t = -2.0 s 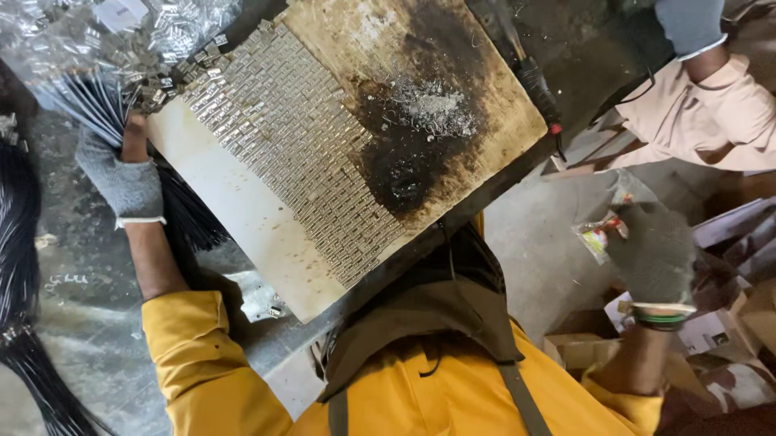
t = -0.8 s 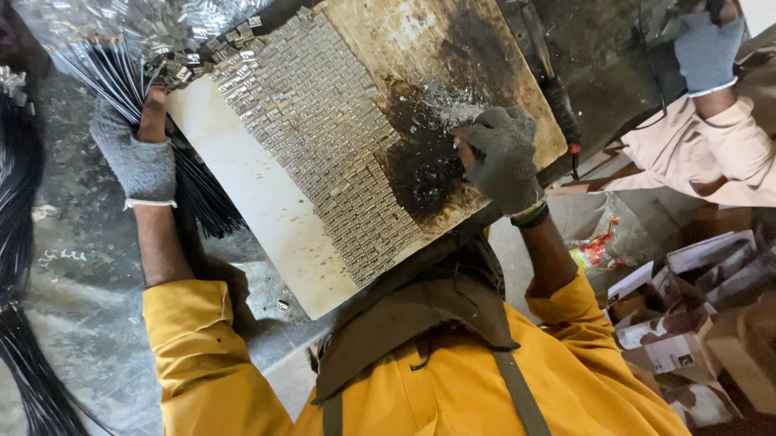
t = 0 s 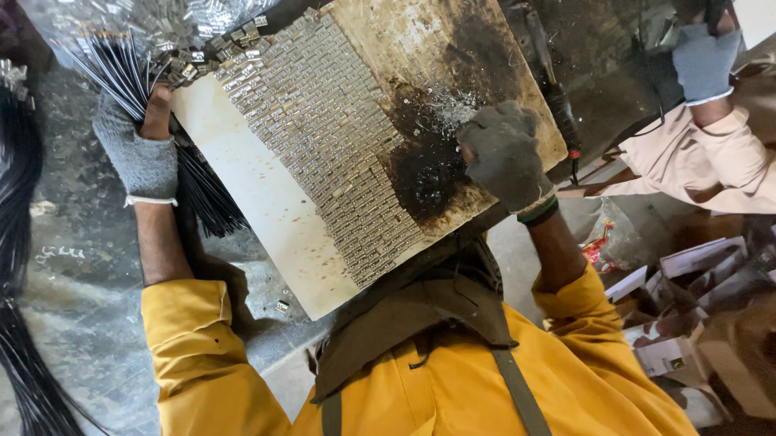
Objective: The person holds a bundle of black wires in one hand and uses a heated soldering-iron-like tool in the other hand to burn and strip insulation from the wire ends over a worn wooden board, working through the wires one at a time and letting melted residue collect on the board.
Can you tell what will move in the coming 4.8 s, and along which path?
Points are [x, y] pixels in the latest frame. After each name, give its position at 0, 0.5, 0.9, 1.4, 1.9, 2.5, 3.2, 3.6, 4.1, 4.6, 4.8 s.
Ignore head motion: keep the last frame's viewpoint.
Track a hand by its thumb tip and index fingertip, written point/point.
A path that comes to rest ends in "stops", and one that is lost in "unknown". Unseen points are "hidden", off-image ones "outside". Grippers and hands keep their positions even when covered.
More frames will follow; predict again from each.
bundle of black wires: [155, 124] [177, 130] [174, 135] [170, 127] stops
left hand: [166, 68]/[161, 72] [188, 69]/[177, 63] [183, 76]/[174, 74] [180, 74]/[174, 76] [180, 81]/[171, 86] stops
right hand: [464, 141]/[462, 138] [576, 189]/[583, 194] [508, 142]/[509, 126] [466, 136]/[487, 111] [477, 118]/[484, 114] [561, 170]/[570, 175] [468, 126]/[470, 116] [476, 119]/[480, 117] [470, 126]/[474, 121] [506, 108]/[514, 108] [563, 196]/[576, 192]

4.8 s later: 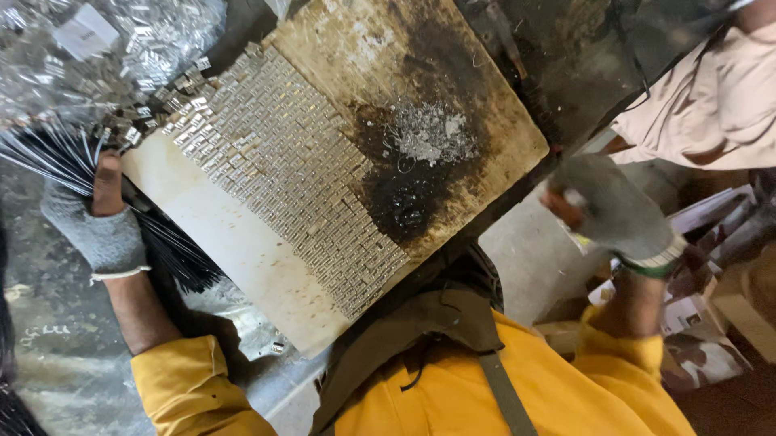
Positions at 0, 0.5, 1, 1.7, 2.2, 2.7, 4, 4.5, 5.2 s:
bundle of black wires: [112, 196] [113, 199] [110, 199] [116, 210] [112, 212] [105, 214] [192, 315] [217, 309] [223, 308]
soldering iron with wrapped handle: [525, 87] [525, 87] [525, 87] [525, 87] [525, 87] [525, 87] [525, 87] [552, 114] [595, 186]
left hand: [107, 141]/[106, 146] [106, 138]/[105, 139] [107, 136]/[105, 136] [105, 133]/[97, 147] [88, 153]/[90, 143] [86, 155]/[84, 135] [194, 286]/[184, 286] [235, 283]/[214, 282] [237, 281]/[221, 286]
right hand: [543, 201]/[558, 194] [445, 183]/[445, 170] [413, 161]/[413, 144] [441, 163]/[430, 160] [501, 185]/[500, 179] [512, 191]/[514, 183] [559, 171]/[571, 152] [558, 103]/[600, 78] [589, 182]/[626, 159]

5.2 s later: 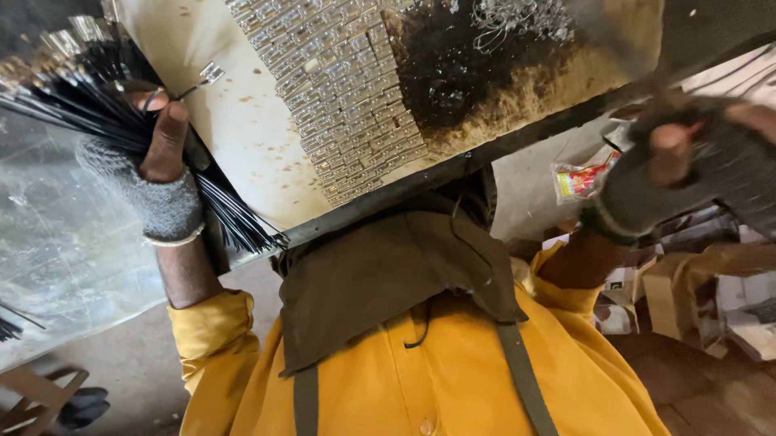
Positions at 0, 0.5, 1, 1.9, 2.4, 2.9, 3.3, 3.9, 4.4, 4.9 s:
bundle of black wires: [158, 131] [165, 136] [171, 137] [178, 130] [216, 124] [224, 121] [230, 118] [98, 135] [125, 108] [135, 116]
soldering iron with wrapped handle: [685, 121] [630, 128] [644, 146] [632, 140] [441, 97] [435, 91] [647, 102] [618, 150] [636, 136] [614, 119]
left hand: [182, 101]/[158, 100] [188, 101]/[166, 102] [199, 102]/[181, 100] [201, 111]/[182, 96] [236, 109]/[213, 80] unknown
right hand: [668, 116]/[724, 102] [598, 117]/[658, 110] [622, 131]/[665, 119] [608, 130]/[645, 122] [424, 89]/[461, 55] [439, 91]/[471, 57] [647, 63]/[682, 50] [603, 134]/[628, 130] [613, 127]/[651, 116] [592, 102]/[636, 96]

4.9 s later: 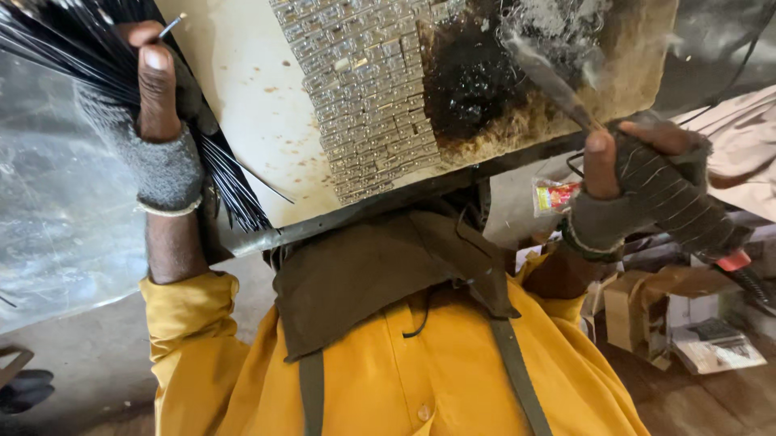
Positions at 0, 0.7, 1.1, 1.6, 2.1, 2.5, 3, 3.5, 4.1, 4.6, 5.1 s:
bundle of black wires: [148, 91] [154, 91] [154, 94] [156, 91] [172, 97] [188, 91] [234, 113] [254, 110] [252, 111] [136, 132] [208, 118]
soldering iron with wrapped handle: [621, 151] [643, 155] [625, 145] [652, 146] [673, 145] [567, 105] [538, 113] [491, 121] [593, 116] [628, 151] [646, 154]
left hand: [151, 48]/[142, 27] [166, 52]/[153, 34] [171, 54]/[157, 39] [176, 56]/[162, 42] [205, 40]/[192, 42] [222, 58]/[192, 45] [275, 90]/[247, 89] [287, 79]/[244, 66] [279, 80]/[255, 76] [138, 103]/[131, 80] [231, 85]/[223, 76]
right hand: [599, 132]/[638, 131] [632, 131]/[666, 130] [601, 117]/[637, 121] [627, 126]/[675, 120] [640, 133]/[681, 127] [548, 94]/[579, 69] [520, 106]/[552, 81] [463, 115]/[496, 90] [583, 105]/[605, 77] [618, 133]/[648, 133] [645, 119]/[686, 106]

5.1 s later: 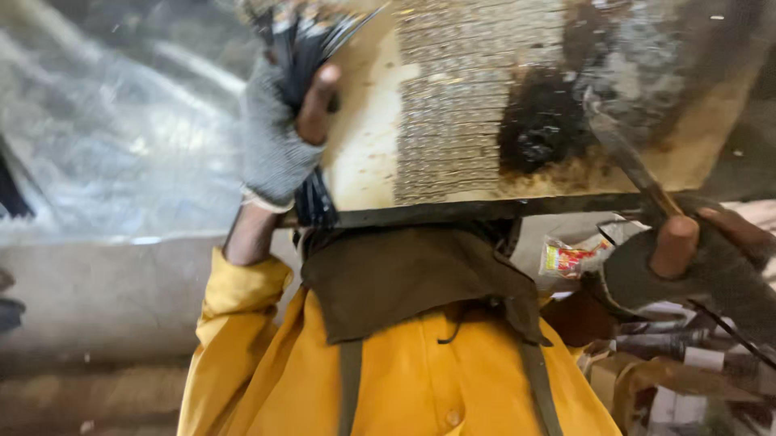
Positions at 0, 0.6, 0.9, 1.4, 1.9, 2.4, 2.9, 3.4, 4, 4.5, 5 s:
bundle of black wires: [301, 97] [330, 97] [336, 100] [341, 101] [311, 103] [226, 95] [322, 113] [334, 109] [328, 106] [223, 105] [319, 109]
soldering iron with wrapped handle: [685, 230] [599, 165] [573, 160] [526, 192] [686, 217] [677, 223] [595, 202] [554, 178] [671, 201] [683, 215] [669, 224]
left hand: [332, 73]/[323, 65] [370, 87]/[350, 77] [372, 84]/[348, 73] [374, 81]/[354, 74] [341, 83]/[333, 60] [241, 64]/[235, 27] [358, 109]/[342, 93] [366, 110]/[355, 95] [360, 105]/[342, 83] [233, 65]/[246, 38] [361, 101]/[339, 62]
right hand: [691, 198]/[732, 195] [576, 149]/[614, 137] [552, 150]/[585, 137] [514, 171]/[550, 150] [677, 195]/[737, 189] [667, 206]/[718, 209] [591, 188]/[617, 175] [527, 165]/[567, 148] [646, 171]/[684, 161] [677, 205]/[705, 206] [678, 210]/[709, 199]

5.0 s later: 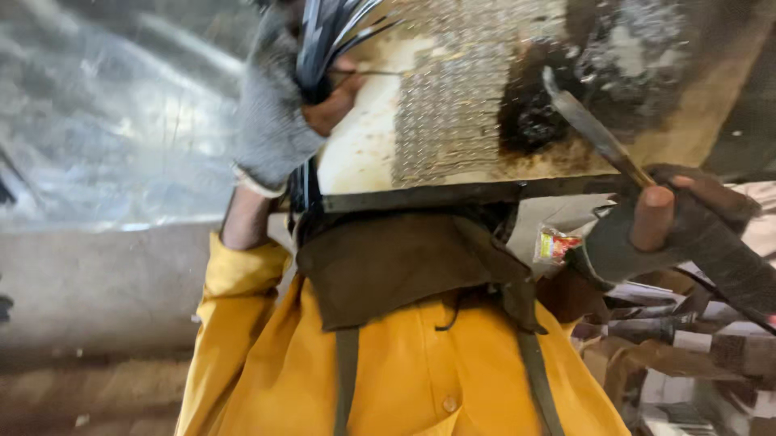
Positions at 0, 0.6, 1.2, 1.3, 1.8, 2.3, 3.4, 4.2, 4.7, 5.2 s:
bundle of black wires: [313, 85] [343, 83] [345, 78] [343, 78] [222, 74] [292, 84] [346, 82] [352, 79] [332, 74] [225, 71]
soldering iron with wrapped handle: [667, 203] [573, 148] [627, 156] [658, 172] [675, 200] [684, 189] [581, 158] [571, 161] [631, 174] [674, 197]
left hand: [356, 77]/[332, 34] [383, 74]/[361, 59] [383, 69]/[365, 56] [379, 69]/[359, 48] [238, 41]/outside [333, 65]/[312, 32] [391, 74]/[370, 61] [384, 72]/[355, 47] [366, 73]/[345, 41] [248, 38]/outside
right hand: [676, 189]/[707, 177] [547, 138]/[588, 120] [611, 146]/[637, 132] [645, 156]/[677, 148] [672, 183]/[718, 183] [677, 169]/[716, 171] [556, 143]/[594, 128] [551, 149]/[589, 138] [614, 158]/[645, 154] [670, 172]/[695, 177]

